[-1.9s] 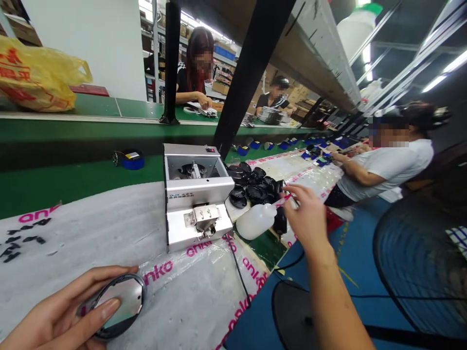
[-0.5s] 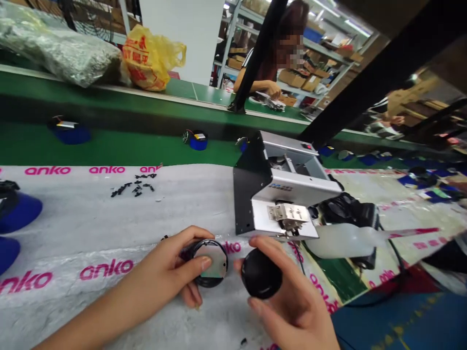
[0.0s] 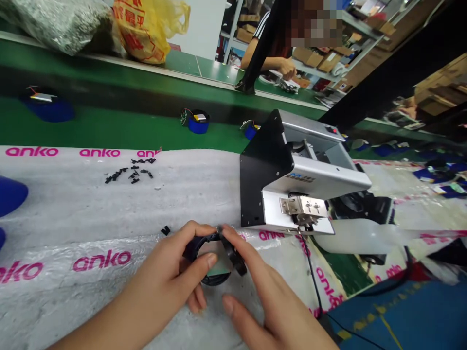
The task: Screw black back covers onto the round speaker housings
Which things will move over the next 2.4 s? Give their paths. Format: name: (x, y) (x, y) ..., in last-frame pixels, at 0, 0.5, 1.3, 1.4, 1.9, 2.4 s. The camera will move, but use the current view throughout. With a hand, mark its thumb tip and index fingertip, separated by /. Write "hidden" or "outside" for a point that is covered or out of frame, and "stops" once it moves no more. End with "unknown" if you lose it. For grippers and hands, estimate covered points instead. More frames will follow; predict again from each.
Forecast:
round black back cover: (233, 252) (263, 263) (252, 272) (252, 268) (243, 268) (218, 257)
left hand: (219, 252)/(217, 237) (226, 250)/(224, 240) (228, 248)/(224, 238) (227, 248)/(223, 238) (225, 247)/(224, 241) (204, 245)/(219, 238)
right hand: (230, 289)/(228, 234) (248, 286)/(264, 267) (242, 290)/(257, 262) (242, 290)/(253, 257) (236, 286)/(240, 250) (215, 281)/(210, 238)

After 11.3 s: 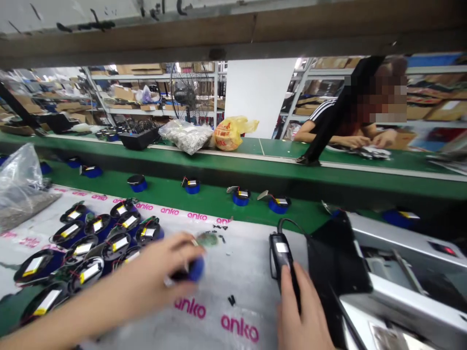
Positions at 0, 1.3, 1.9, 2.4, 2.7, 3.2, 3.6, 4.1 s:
round blue speaker housing: (188, 268) (250, 344) (261, 347) stops
round circuit board with grey backing: (209, 239) (242, 303) (246, 300) (248, 308) (257, 324) (260, 309) stops
left hand: (191, 273)/(204, 248) (239, 287)/(238, 277) (240, 287)/(240, 278) (241, 298)/(247, 297) (251, 311)/(254, 309) (248, 295)/(249, 290) (247, 290)/(248, 298) (248, 289)/(249, 300)

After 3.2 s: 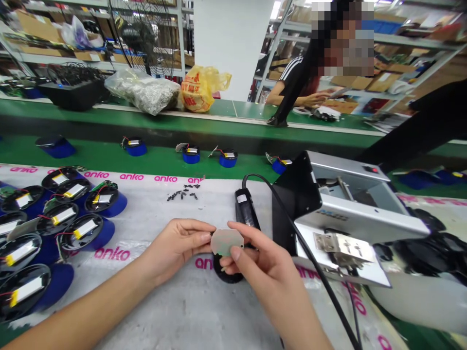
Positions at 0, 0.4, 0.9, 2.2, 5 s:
round blue speaker housing: (228, 268) (228, 268) (228, 268) (230, 268) (237, 263)
round circuit board with grey backing: (227, 242) (226, 245) (226, 242) (250, 278) (216, 260)
white plastic glue bottle: (423, 301) (423, 301) (423, 301) (423, 301) (329, 321)
left hand: (216, 233)/(218, 230) (214, 228)/(216, 236) (216, 229)/(217, 238) (234, 259)/(237, 244) (218, 247)/(219, 242)
right hand: (232, 244)/(230, 223) (228, 246)/(225, 231) (228, 246)/(223, 230) (245, 291)/(245, 260) outside/(374, 298)

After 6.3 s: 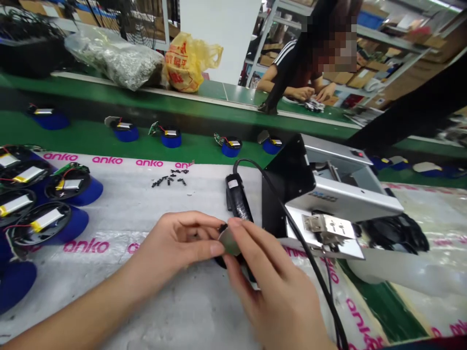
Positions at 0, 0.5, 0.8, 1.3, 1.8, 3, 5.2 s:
round blue speaker housing: (225, 251) (225, 252) (225, 256) (222, 254) (221, 256) (225, 256) (223, 261)
round circuit board with grey backing: (231, 240) (241, 261) (243, 267) (226, 251) (221, 253) (227, 249) (232, 261)
left hand: (230, 245)/(228, 228) (228, 275)/(231, 229) (228, 238)/(230, 239) (225, 246)/(233, 240) (223, 242)/(232, 231) (227, 245)/(232, 232) (245, 260)/(226, 241)
right hand: (238, 253)/(227, 222) (247, 275)/(240, 244) (250, 279)/(241, 245) (236, 267)/(221, 247) (232, 267)/(214, 249) (231, 259)/(224, 244) outside

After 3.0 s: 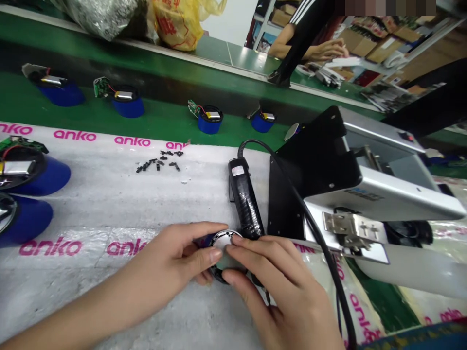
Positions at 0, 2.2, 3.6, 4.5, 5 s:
round blue speaker housing: (225, 254) (223, 261) (217, 268) (218, 263) (220, 265)
round circuit board with grey backing: (228, 253) (234, 266) hidden hidden hidden
left hand: (229, 250)/(234, 229) (251, 268)/(226, 238) (216, 280)/(229, 259) (209, 278)/(227, 260) (206, 299)/(231, 257)

